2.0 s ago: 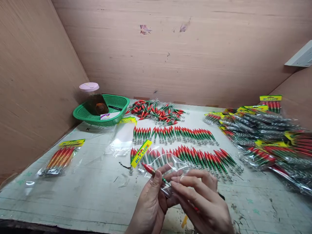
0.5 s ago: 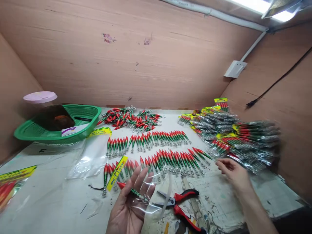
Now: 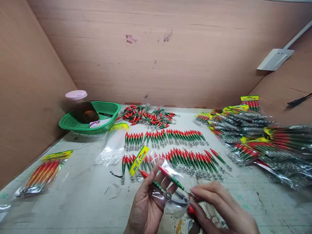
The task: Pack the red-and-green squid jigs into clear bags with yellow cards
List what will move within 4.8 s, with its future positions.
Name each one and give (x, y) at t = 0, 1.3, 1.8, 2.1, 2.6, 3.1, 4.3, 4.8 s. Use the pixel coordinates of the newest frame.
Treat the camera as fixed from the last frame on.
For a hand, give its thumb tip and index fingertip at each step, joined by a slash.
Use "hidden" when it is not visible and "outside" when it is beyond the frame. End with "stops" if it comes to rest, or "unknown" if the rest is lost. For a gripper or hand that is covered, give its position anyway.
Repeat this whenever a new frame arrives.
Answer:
clear bag with yellow card: (160, 179) (154, 181) (153, 182) (153, 181) (159, 181) (158, 184) (157, 180) (162, 181)
red-and-green squid jig: (154, 183) (153, 190) (150, 188) (151, 188) (158, 193) (155, 191) (156, 188) (159, 190)
red-and-green squid jig: hidden (154, 181) (151, 181) (152, 181) (160, 185) (156, 184) (157, 181) (160, 183)
red-and-green squid jig: (218, 157) (218, 157) (219, 157) (223, 157) (168, 180) (160, 179) (160, 176) (164, 179)
red-and-green squid jig: (212, 159) (212, 159) (212, 159) (212, 159) (212, 159) (212, 159) (195, 189) (171, 177)
left hand: (154, 172)/(159, 161) (158, 177)/(160, 170) (156, 178)/(158, 168) (155, 176)/(158, 168) (162, 179)/(164, 167) (156, 179)/(159, 167) (158, 175)/(158, 165) (161, 178)/(160, 165)

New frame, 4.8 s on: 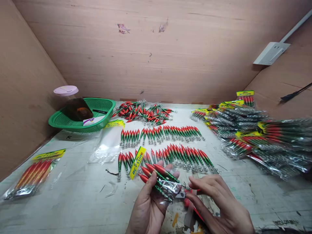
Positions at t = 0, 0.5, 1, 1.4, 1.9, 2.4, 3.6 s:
red-and-green squid jig: (155, 187) (154, 187) (154, 189) (152, 186) (150, 186) (152, 186) (152, 192)
red-and-green squid jig: (160, 175) (160, 175) (159, 176) (156, 173) (153, 173) (156, 174) (157, 179)
red-and-green squid jig: (167, 174) (161, 169) (161, 171) (157, 169) (156, 168) (158, 168) (159, 173)
red-and-green squid jig: (207, 159) (207, 159) (207, 159) (207, 159) (218, 156) (183, 177) (161, 168)
left hand: (158, 174)/(157, 162) (158, 174)/(159, 162) (158, 176)/(159, 165) (147, 174)/(153, 162) (151, 173)/(153, 161) (154, 173)/(155, 161) (159, 176)/(159, 163)
right hand: (192, 195)/(188, 181) (187, 191)/(183, 188) (199, 189)/(197, 185) (219, 169)/(220, 170) (229, 170)/(228, 169) (203, 194)/(201, 184) (186, 188)/(182, 181)

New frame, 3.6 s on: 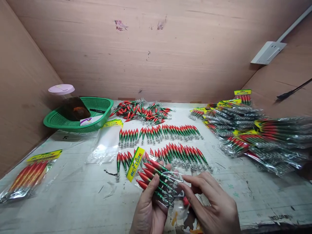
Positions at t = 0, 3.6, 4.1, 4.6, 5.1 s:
clear bag with yellow card: (156, 179) (72, 194) (72, 197) (71, 197) (66, 200)
red-and-green squid jig: (152, 192) hidden (63, 208) (62, 207) (56, 210)
red-and-green squid jig: (154, 185) hidden (67, 202) (67, 202) (62, 204)
red-and-green squid jig: (157, 179) hidden (71, 196) (71, 196) (66, 199)
red-and-green squid jig: (158, 173) hidden (75, 191) (75, 191) (71, 194)
red-and-green squid jig: (161, 168) hidden (8, 215) (7, 212) outside
left hand: (158, 175)/(159, 162) (90, 205)/(87, 185) outside/(76, 229) outside/(74, 233) outside/(73, 233)
right hand: (186, 187)/(182, 181) (98, 191)/(105, 195) (93, 215)/(91, 225) (79, 232)/(84, 232) (82, 194)/(98, 193)

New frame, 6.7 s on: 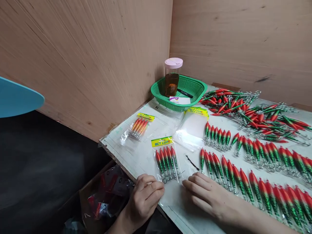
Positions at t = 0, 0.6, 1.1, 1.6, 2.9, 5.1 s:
left hand: (159, 189)/(166, 192) (164, 183)/(170, 161) (161, 184)/(170, 159) (160, 184)/(169, 160) (157, 180)/(160, 188) unknown
right hand: (193, 198)/(191, 203) (182, 183)/(178, 183) (171, 175)/(170, 178) (172, 176)/(170, 177) (182, 175)/(185, 184) unknown

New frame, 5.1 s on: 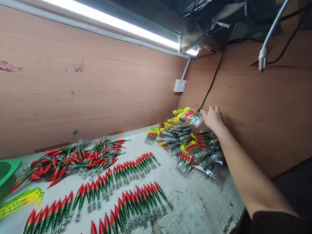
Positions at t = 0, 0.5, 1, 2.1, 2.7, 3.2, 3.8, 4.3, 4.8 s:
red-and-green squid jig: (161, 192) (161, 192) (161, 192) outside outside outside outside outside outside
red-and-green squid jig: hidden hidden hidden (150, 203) (150, 203) (150, 203) (150, 203) (154, 197) outside
right hand: (198, 112)/(200, 110) (163, 186)/(165, 181) (165, 203)/(167, 197) outside outside outside outside (162, 214)/(159, 209) outside

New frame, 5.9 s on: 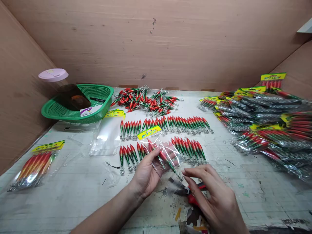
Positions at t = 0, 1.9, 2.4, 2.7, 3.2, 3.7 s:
clear bag with yellow card: (160, 152) (163, 155) (167, 157) stops
red-and-green squid jig: (156, 155) (156, 161) (159, 163) stops
red-and-green squid jig: (169, 162) (162, 159) (164, 161) stops
red-and-green squid jig: (201, 151) (195, 201) (173, 163) (169, 160) stops
red-and-green squid jig: (197, 150) (197, 150) (197, 150) (197, 150) (200, 149) (186, 181)
left hand: (160, 149)/(166, 147) (165, 152)/(172, 148) (167, 153)/(175, 152) (167, 155)/(174, 151) (166, 153)/(171, 150) (167, 153)/(172, 150)
right hand: (190, 181)/(184, 175) outside (194, 188)/(183, 180) (199, 179)/(194, 175) (205, 163)/(202, 160) (197, 206)/(190, 201)

